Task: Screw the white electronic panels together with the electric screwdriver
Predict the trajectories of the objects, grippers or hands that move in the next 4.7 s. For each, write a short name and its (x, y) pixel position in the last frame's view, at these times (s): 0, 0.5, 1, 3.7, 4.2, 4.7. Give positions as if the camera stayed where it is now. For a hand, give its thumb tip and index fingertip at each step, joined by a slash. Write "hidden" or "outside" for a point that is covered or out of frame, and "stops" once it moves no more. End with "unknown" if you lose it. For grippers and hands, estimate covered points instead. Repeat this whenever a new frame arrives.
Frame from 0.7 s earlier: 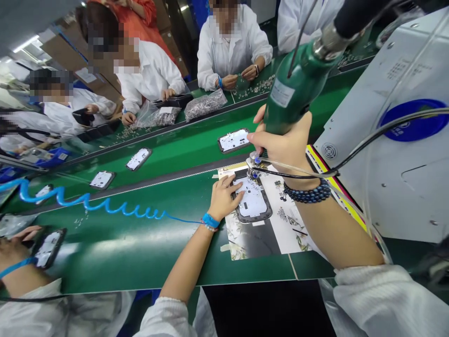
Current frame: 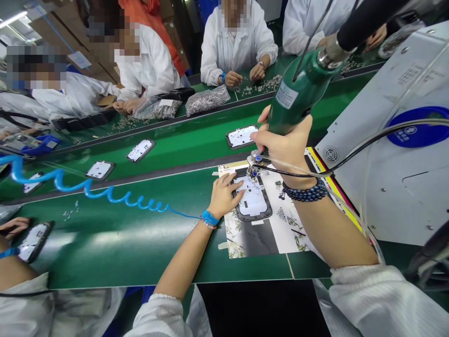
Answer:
green electric screwdriver: (296, 94) (272, 108) (373, 114) (280, 117) (269, 111) (332, 120)
right hand: (252, 135)/(260, 125) (242, 141)/(251, 138) (297, 121)/(330, 107) (236, 150)/(243, 137) (228, 153)/(239, 144) (275, 127)/(287, 126)

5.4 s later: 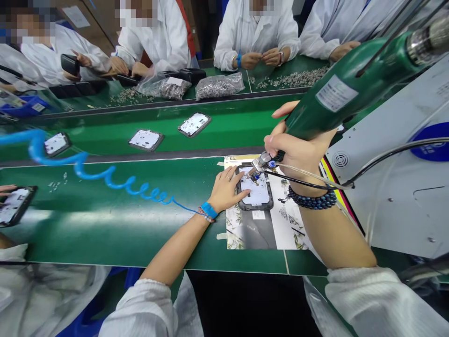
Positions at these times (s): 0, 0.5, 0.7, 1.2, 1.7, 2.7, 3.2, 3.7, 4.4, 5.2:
green electric screwdriver: (337, 95) (308, 104) (318, 101) (352, 89) (342, 94) (376, 87) (354, 93) (346, 93) (356, 92) (361, 97)
left hand: (249, 191)/(244, 173) (253, 201)/(243, 172) (252, 196)/(240, 170) (252, 195)/(241, 171) (252, 195)/(241, 171) (251, 177)/(252, 174) stops
right hand: (265, 139)/(276, 122) (253, 140)/(265, 136) unknown

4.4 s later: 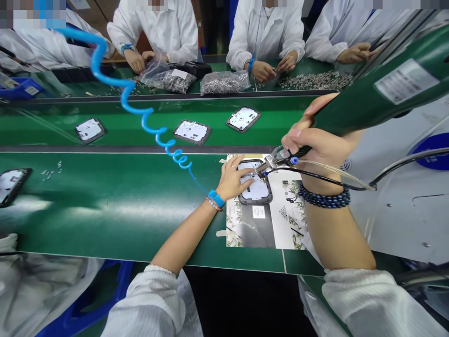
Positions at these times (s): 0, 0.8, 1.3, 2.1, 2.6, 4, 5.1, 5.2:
green electric screwdriver: (379, 94) (385, 99) (360, 95) (341, 99) (433, 105) (307, 98) (357, 99) (356, 99)
white electronic panel in black frame: (255, 183) (254, 183) (254, 182) (252, 183) (253, 177) (244, 180) (255, 177) (254, 177)
left hand: (252, 180)/(252, 171) (250, 177)/(250, 176) (251, 183)/(252, 171) (251, 192)/(248, 165) (251, 186)/(246, 164) (241, 179)/(239, 166) (253, 192)/(249, 171) (253, 192)/(249, 170)
right hand: (288, 131)/(309, 118) (296, 135)/(318, 118) (287, 131)/(302, 117) (274, 134)/(290, 130) (350, 115)/(351, 113) (281, 123)/(294, 129) (279, 133)/(294, 122) (280, 134)/(293, 121)

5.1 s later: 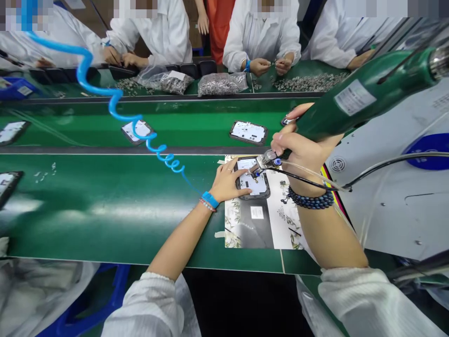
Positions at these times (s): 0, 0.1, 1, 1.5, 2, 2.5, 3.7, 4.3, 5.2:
green electric screwdriver: (351, 101) (350, 101) outside (409, 115) (348, 97) (346, 97) outside (335, 102) outside
left hand: (251, 193)/(247, 171) (251, 193)/(248, 171) (248, 190)/(243, 169) (246, 188)/(241, 167) (246, 189)/(244, 167) (247, 189)/(244, 168) (238, 176)/(240, 165) (241, 182)/(243, 168) (242, 183)/(245, 172)
right hand: (276, 135)/(290, 123) (277, 135)/(290, 123) (392, 119)/outside (321, 123)/(339, 110) (283, 133)/(292, 122) (280, 136)/(290, 124) (371, 116)/(420, 97) (266, 147)/(279, 134) (405, 102)/(383, 96)

